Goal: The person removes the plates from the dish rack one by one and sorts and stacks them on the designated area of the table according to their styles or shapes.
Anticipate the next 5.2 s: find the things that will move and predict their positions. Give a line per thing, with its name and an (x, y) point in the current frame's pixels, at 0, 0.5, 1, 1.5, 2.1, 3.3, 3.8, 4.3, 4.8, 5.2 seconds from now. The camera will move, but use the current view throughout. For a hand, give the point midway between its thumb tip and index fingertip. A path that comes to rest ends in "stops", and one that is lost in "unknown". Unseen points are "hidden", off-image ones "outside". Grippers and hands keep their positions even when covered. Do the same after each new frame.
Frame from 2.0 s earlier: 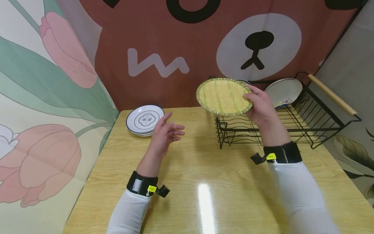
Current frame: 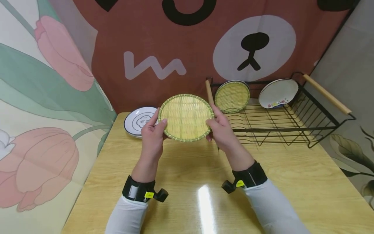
yellow woven bamboo plate: (186, 118) (176, 111) (179, 110) (186, 115) (187, 119) stops
left hand: (164, 113) (156, 108) (163, 109) (173, 116) (175, 120) (174, 119) (172, 120) (175, 128) (186, 125) (189, 117)
right hand: (209, 110) (197, 105) (197, 106) (201, 113) (201, 116) (201, 116) (200, 120) (200, 135) (210, 129) (233, 89)

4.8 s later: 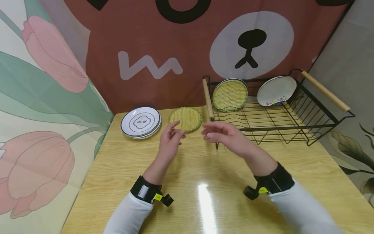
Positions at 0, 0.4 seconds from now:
left hand: (183, 126) (186, 118)
right hand: (207, 130) (229, 88)

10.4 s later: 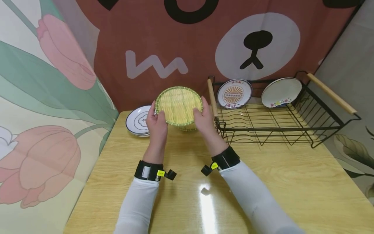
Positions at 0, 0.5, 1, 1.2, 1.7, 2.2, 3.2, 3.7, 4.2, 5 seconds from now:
yellow woven bamboo plate: (179, 106) (184, 109) (188, 114) (189, 115) stops
left hand: (159, 105) (167, 108) (173, 113) (174, 115) (175, 116) (175, 116) (176, 118) (175, 118) (177, 110) (186, 113)
right hand: (201, 101) (203, 106) (206, 112) (205, 113) (205, 114) (205, 115) (203, 116) (201, 117) (188, 118) (216, 112)

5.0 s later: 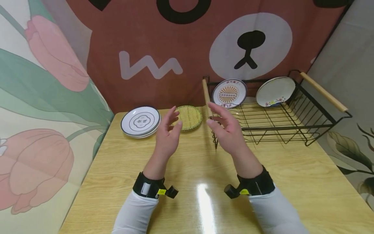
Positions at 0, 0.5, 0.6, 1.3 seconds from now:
right hand: (210, 112) (234, 92) (241, 83) (246, 67)

